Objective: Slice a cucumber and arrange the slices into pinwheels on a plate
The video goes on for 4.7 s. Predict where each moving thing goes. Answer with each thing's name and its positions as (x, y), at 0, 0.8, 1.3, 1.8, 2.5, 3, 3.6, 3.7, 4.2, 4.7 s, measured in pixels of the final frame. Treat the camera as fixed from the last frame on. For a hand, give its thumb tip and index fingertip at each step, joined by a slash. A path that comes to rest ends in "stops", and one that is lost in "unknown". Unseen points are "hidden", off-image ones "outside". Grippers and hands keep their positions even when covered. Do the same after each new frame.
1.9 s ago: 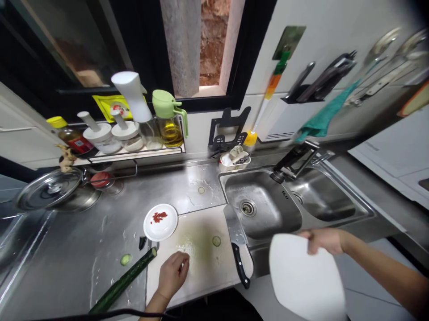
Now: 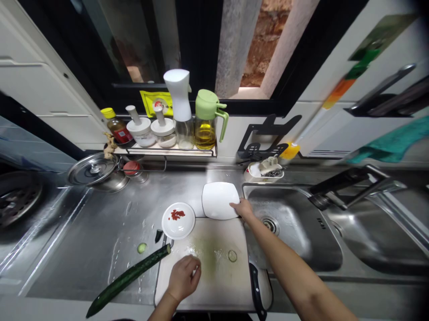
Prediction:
black-handled kitchen knife: (253, 266) (253, 266) (257, 261) (237, 270) (233, 259) (232, 256) (233, 275) (233, 275) (232, 274) (231, 269)
long green cucumber: (129, 277) (129, 277) (131, 280) (180, 293) (185, 292) (183, 289) stops
left hand: (197, 267)/(201, 266) (174, 261)/(174, 252) (164, 260)/(166, 248) (208, 273)/(213, 258) (216, 271)/(220, 268) (212, 270)/(216, 262) (211, 271)/(215, 264) stops
right hand: (230, 204)/(235, 202) (250, 255)/(256, 250) (255, 275)/(255, 264) (246, 309)/(236, 281) (238, 293)/(233, 283) (241, 294)/(228, 272) outside/(230, 297) outside/(230, 298) outside/(229, 297) (248, 320)/(228, 291)

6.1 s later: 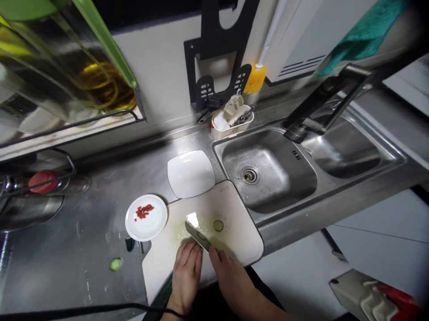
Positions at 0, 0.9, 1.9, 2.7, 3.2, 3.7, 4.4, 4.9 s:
black-handled kitchen knife: (202, 241) (212, 256) (207, 250) (203, 241) (211, 255) (213, 257) (209, 252) (205, 246)
right hand: (225, 263)/(211, 249) (245, 288)/(221, 264) (235, 276)/(217, 258) (224, 264)/(212, 249) (245, 287)/(220, 263) (245, 288)/(222, 266) (238, 278)/(220, 262) (233, 273)/(216, 256)

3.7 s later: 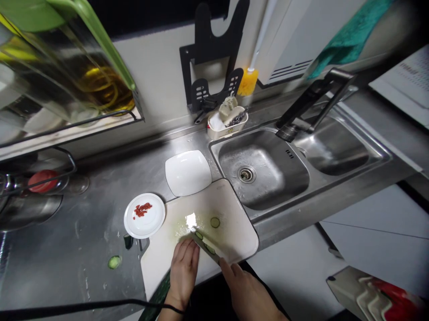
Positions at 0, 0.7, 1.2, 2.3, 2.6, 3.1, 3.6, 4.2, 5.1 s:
black-handled kitchen knife: (210, 251) (206, 247) (202, 241) (207, 245) (211, 240) (219, 242) (210, 247) (210, 253) (209, 251)
left hand: (195, 249)/(198, 242) (196, 248)/(198, 242) (195, 248)/(198, 241) (195, 247)/(199, 240) (192, 251)/(193, 240) (208, 235)/(212, 227) (195, 249)/(197, 241) stops
right hand: (240, 279)/(219, 260) (233, 271)/(217, 256) (229, 266)/(213, 251) (238, 274)/(217, 254) (241, 265)/(222, 245) (244, 263)/(225, 243) (241, 276)/(220, 255) (242, 282)/(219, 260) (239, 276)/(218, 258)

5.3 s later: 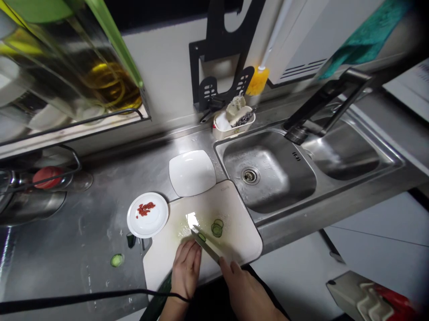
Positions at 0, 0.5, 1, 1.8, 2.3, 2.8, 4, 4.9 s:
black-handled kitchen knife: (210, 251) (206, 246) (204, 241) (210, 250) (214, 255) (211, 252) (203, 241) (213, 255)
right hand: (240, 278)/(220, 259) (235, 273)/(217, 256) (227, 264)/(214, 252) unknown

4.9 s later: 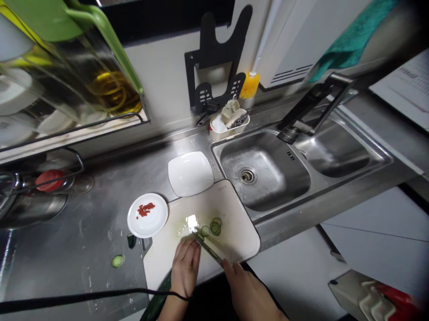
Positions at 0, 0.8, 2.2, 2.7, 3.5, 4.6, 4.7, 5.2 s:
black-handled kitchen knife: (212, 252) (208, 248) (207, 240) (213, 253) (212, 252) (205, 243) (204, 242) (204, 238)
right hand: (241, 278)/(223, 263) (235, 272)/(219, 259) (232, 263)/(218, 250) (241, 279)/(224, 266) (238, 274)/(223, 268) (228, 265)/(218, 259) (225, 263)/(216, 256) (225, 258)/(216, 252)

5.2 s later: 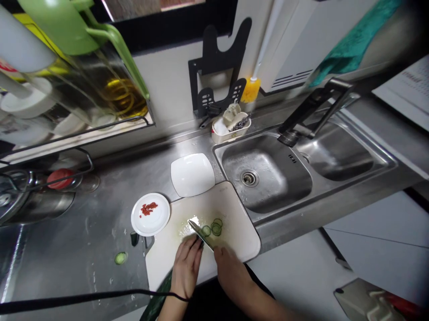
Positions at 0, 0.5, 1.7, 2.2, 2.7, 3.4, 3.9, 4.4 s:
black-handled kitchen knife: (204, 238) (204, 237) (222, 234) (228, 250) (231, 251) (228, 255) (226, 251) (212, 251)
long green cucumber: (169, 282) (155, 282) (124, 282) stops
left hand: (198, 250)/(201, 238) (171, 264)/(170, 248) (218, 242)/(212, 239) (207, 226)/(204, 226) (200, 226)/(202, 226) (201, 228)/(204, 228) (188, 240)/(190, 244) (184, 242)/(187, 241)
right hand: (225, 258)/(216, 252) (230, 256)/(217, 251) (241, 249)/(225, 236) (258, 264)/(237, 251) (259, 268)/(240, 255) (256, 272)/(237, 262) (249, 261)/(239, 261) (236, 264)/(225, 263)

